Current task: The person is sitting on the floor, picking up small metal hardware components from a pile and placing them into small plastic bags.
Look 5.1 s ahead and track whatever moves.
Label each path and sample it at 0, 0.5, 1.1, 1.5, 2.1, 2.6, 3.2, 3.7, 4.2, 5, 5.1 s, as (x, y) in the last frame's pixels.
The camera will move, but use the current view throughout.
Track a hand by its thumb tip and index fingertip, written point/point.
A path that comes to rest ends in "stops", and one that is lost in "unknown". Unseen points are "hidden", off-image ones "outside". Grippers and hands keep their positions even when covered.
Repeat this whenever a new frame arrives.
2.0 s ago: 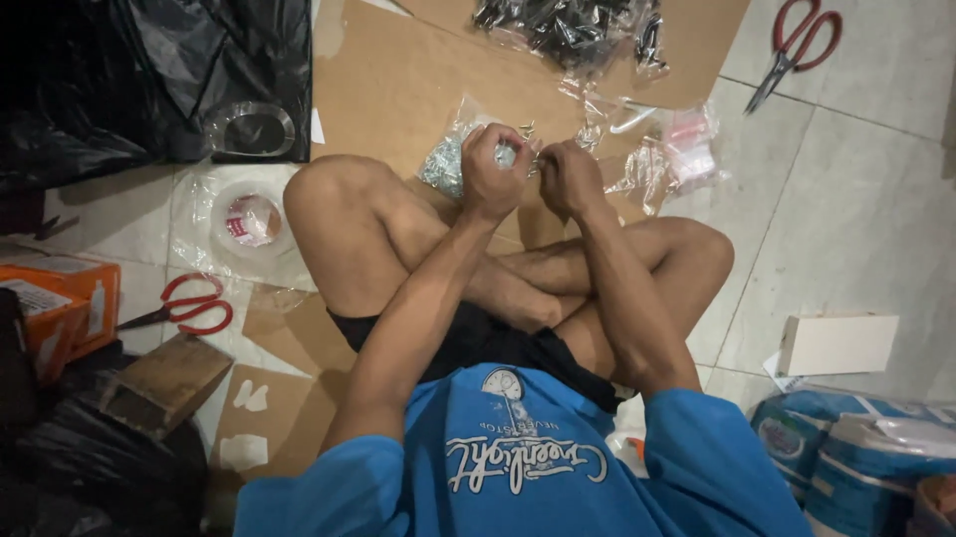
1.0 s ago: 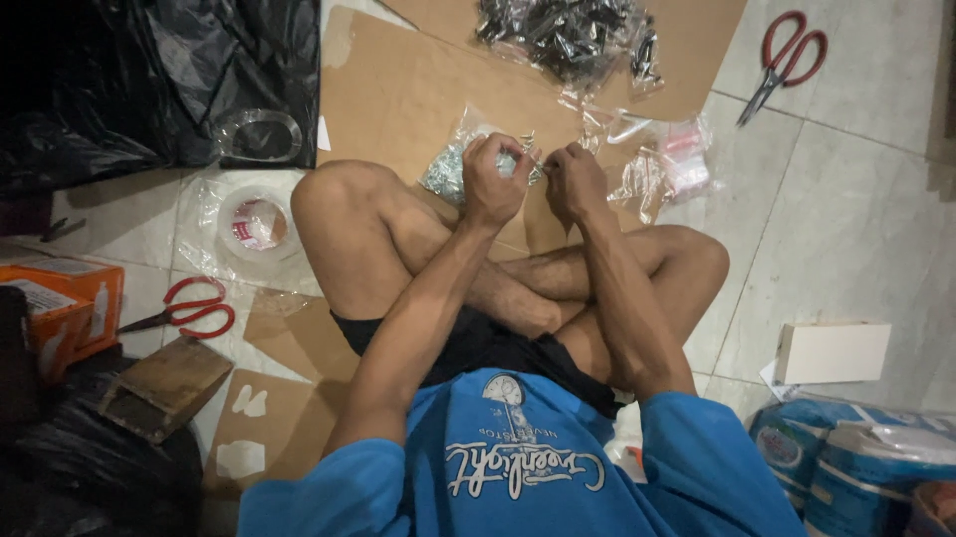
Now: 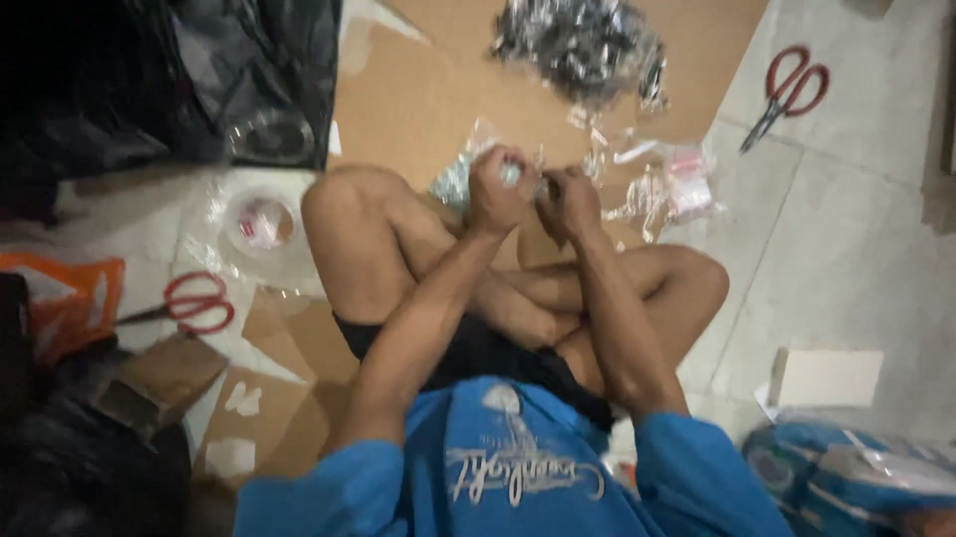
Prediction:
small clear zip bag of silver screws: (529, 176) (530, 174) (530, 171) (532, 170) (542, 180) (518, 158) (521, 165) (523, 169) (543, 188) (548, 192) (548, 203)
left hand: (532, 162)/(524, 164) (539, 160)/(523, 165) (542, 160)/(523, 165) (544, 161)/(525, 165) (554, 171)/(538, 174) (525, 147)/(512, 151) (531, 153)/(515, 157) (534, 158)/(521, 164) (559, 186)/(546, 181) (561, 185)/(548, 183) (565, 201)/(553, 189)
right hand: (540, 189)/(542, 175) (548, 180)/(547, 171) (572, 172)/(551, 172) (549, 200)/(547, 189) (595, 178)/(570, 186) (558, 208)/(549, 203) (528, 226)/(528, 216) (530, 233)/(528, 233) (568, 187)/(551, 185) (557, 190)/(566, 179) (544, 211)/(556, 188)

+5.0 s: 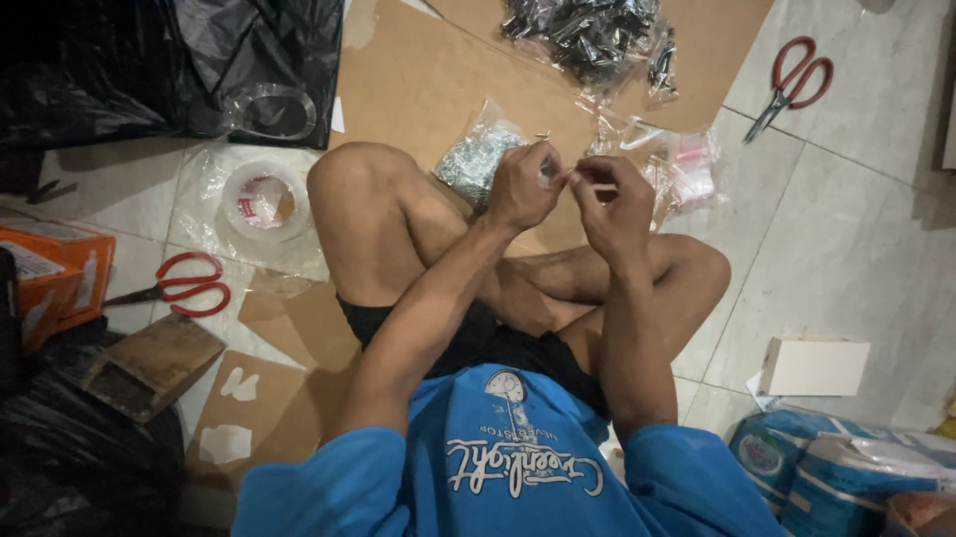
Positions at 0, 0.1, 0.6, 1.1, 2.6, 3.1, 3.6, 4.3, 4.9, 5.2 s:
small clear zip bag of silver screws: (560, 176) (560, 187) (581, 203) (571, 199) (563, 201) (575, 194) (589, 192) (604, 199) stops
clear packet of black hardware: hidden hidden hidden hidden hidden hidden hidden (633, 61) (597, 59) (206, 11)
left hand: (573, 170)/(559, 168) (576, 186)/(563, 174) (584, 218)/(580, 193) (569, 194)/(569, 190) (562, 185)/(563, 183) (563, 176)/(566, 179) (573, 161)/(569, 159) (521, 151)/(530, 127) (231, 136)/(191, 141) (149, 93)/(183, 113)
right hand: (571, 174)/(580, 164) (556, 196)/(569, 173) (593, 196)/(587, 194) (601, 178)/(600, 169) (574, 189)/(577, 196) (596, 165)/(592, 169) (592, 202)/(587, 192) (604, 60)/(613, 62) (570, 57)/(581, 44) (211, 31)/(219, 20)

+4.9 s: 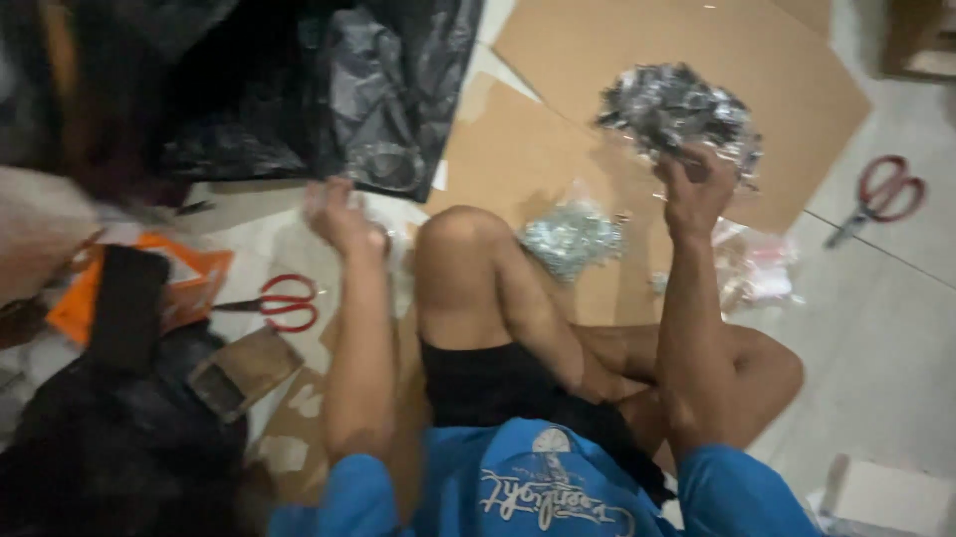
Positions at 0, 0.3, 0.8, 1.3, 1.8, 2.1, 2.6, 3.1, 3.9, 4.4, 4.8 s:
clear packet of black hardware: (687, 161) (360, 91) hidden hidden hidden hidden hidden hidden hidden hidden hidden
few clear packets of black hardware: hidden (696, 165) (696, 165) (701, 167) (676, 158) (621, 137) (280, 108) hidden hidden hidden hidden
handful of clear packets of black hardware: hidden hidden hidden hidden hidden hidden (671, 168) (681, 147) (717, 118) (623, 86) (272, 77)
left hand: (346, 184)/(312, 183) (293, 143)/(311, 159) (286, 161)/(286, 147) (632, 152)/(589, 113) (619, 130)/(607, 121) (611, 139)/(605, 136) (323, 110)/(302, 112) (583, 111)/(585, 105) (665, 133)/(659, 128) (605, 115)/(592, 99) (281, 107)/(270, 105)
right hand: (661, 155)/(674, 146) (361, 106)/(368, 98) (574, 135)/(584, 111) (678, 180)/(723, 167) (690, 168)/(710, 160) (635, 147)/(655, 131) (496, 145)/(498, 122) (639, 176)/(672, 166) (671, 143)/(678, 137) (615, 133)/(638, 113) (296, 99)/(283, 69)

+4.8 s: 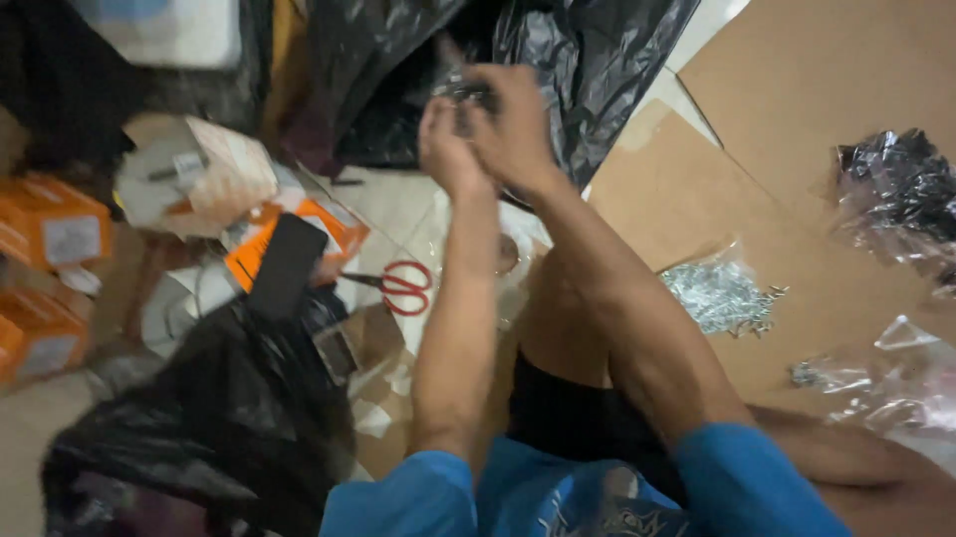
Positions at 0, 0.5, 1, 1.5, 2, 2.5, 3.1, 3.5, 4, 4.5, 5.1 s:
large bunch of clear packets of black hardware: (899, 186) (899, 186) (922, 191) (938, 189) (947, 191) (936, 202) (542, 90) (365, 35) hidden hidden hidden
small clear packet of black screws: hidden hidden hidden hidden hidden hidden (858, 162) (858, 162) (858, 162) (846, 170) (750, 137)
small clear packet of black screws: outside outside outside outside outside outside outside outside outside (940, 263) (773, 166)
left hand: (447, 102)/(436, 97) (382, 40)/(407, 37) (856, 175)/(812, 130) (895, 177)/(879, 173) (927, 176)/(891, 147) (879, 188)/(883, 164) (511, 107)/(498, 89) (358, 34)/(340, 38) (509, 52)/(472, 54) (800, 182)/(803, 163) (773, 147)/(763, 148)
right hand: (469, 103)/(466, 73) (504, 71)/(500, 27) (927, 232)/outside (930, 206)/(953, 207) (950, 213)/outside (954, 216)/outside (564, 84)/(573, 61) (391, 23)/outside (898, 239)/(942, 226) (925, 270)/outside (758, 184)/(790, 148)

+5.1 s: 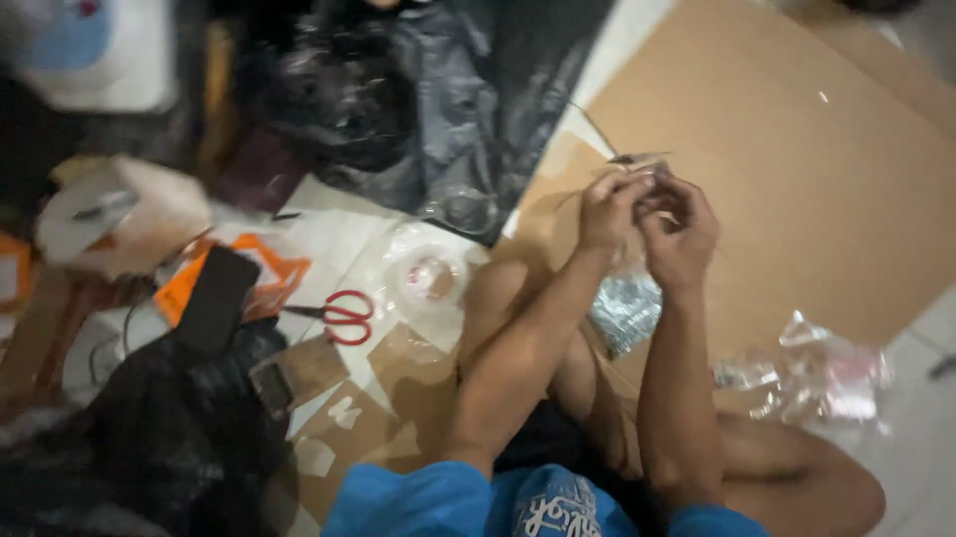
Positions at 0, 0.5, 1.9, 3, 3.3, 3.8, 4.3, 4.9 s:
small clear zip bag of silver screws: hidden hidden hidden (744, 371) (740, 355) (761, 248) stops
small empty clear zip bag: hidden hidden hidden hidden hidden hidden (792, 375) (702, 365)
small clear packet of black screws: (633, 167) (336, 73) hidden hidden hidden hidden hidden hidden
small clear packet of black screws: (654, 191) (352, 77) hidden hidden hidden hidden hidden hidden
left hand: (654, 175)/(648, 176) (348, 68)/(332, 66) unknown
right hand: (643, 206)/(661, 175) (525, 225)/(529, 193) (758, 307)/(767, 288) (781, 317)/(797, 304) (752, 355)/(757, 348) (829, 304)/(832, 295) (779, 378)/(783, 378) (715, 351)/(717, 350)

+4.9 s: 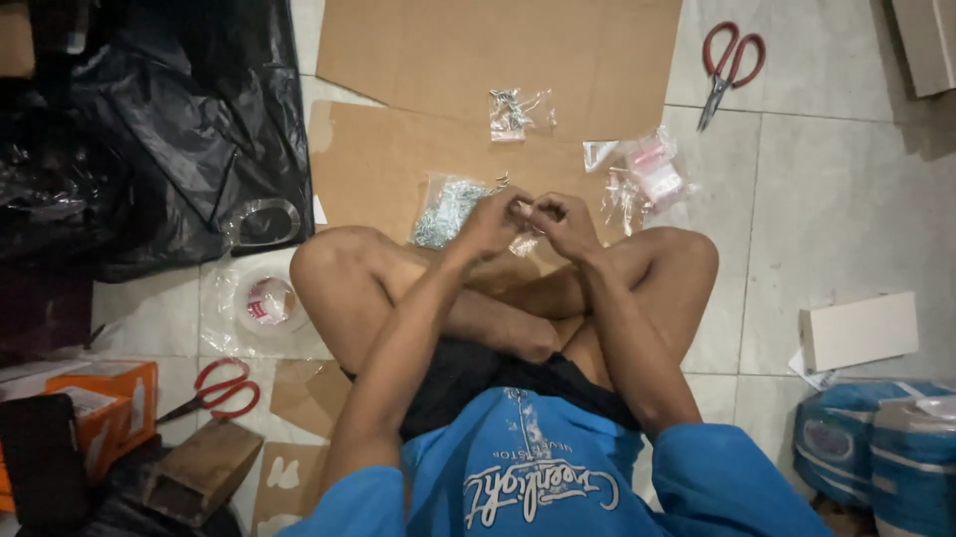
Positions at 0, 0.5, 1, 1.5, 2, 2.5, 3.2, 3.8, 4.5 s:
small empty clear zip bag: (526, 230) (523, 220) (515, 228) (516, 224) (514, 212) (522, 205) (528, 215) (525, 211) (506, 205)
left hand: (525, 221)/(534, 203) (514, 213)/(511, 200) (521, 225)/(520, 226) (514, 216)/(511, 219) (519, 223)/(507, 221) (523, 216)/(514, 215) (528, 219)/(521, 219) (504, 237)/(514, 212) (508, 210)/(513, 200)
right hand: (527, 211)/(530, 209) (529, 215)/(545, 204) (522, 221)/(540, 215) (520, 218)/(539, 209) (514, 237)/(511, 214) (528, 212)/(520, 210) (531, 215)/(527, 212) (514, 233)/(508, 225) (508, 222)/(498, 214)

